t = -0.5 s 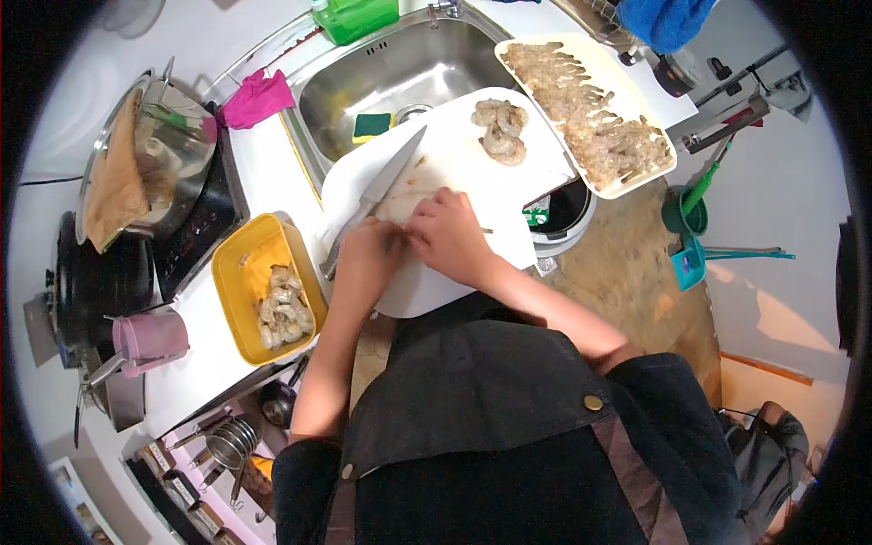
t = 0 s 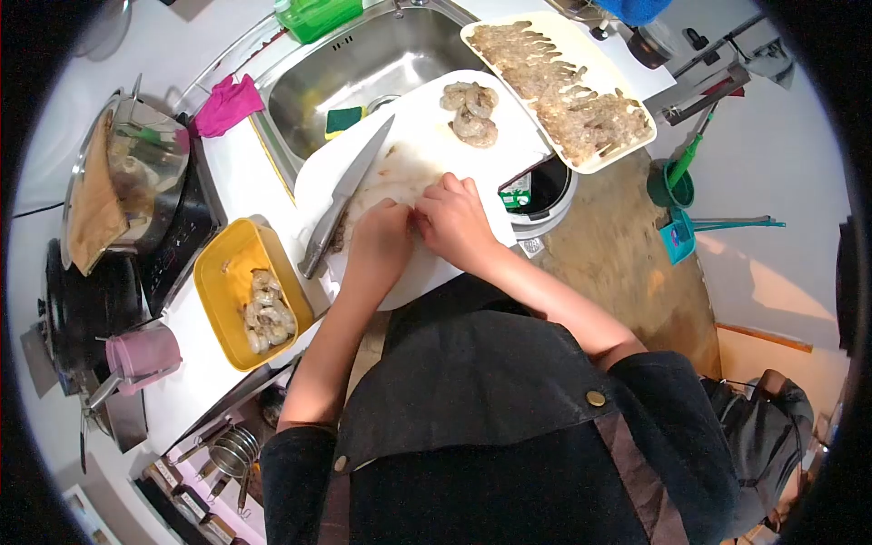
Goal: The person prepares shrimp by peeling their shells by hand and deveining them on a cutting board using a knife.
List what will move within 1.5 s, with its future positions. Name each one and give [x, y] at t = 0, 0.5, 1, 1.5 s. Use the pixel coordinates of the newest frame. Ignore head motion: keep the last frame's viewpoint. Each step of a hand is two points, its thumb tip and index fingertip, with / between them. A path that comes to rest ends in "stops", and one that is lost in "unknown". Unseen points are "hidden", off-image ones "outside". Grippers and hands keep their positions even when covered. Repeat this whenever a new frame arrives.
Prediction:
raw peeled shrimp: [413, 218] [424, 212] [430, 212] [357, 212]
left hand: [405, 221]/[408, 216] [419, 215]/[419, 215] [423, 222]/[425, 210] [363, 219]/[363, 208]
right hand: [423, 219]/[422, 216] [435, 217]/[438, 217] [454, 219]/[452, 212] [405, 209]/[407, 230]

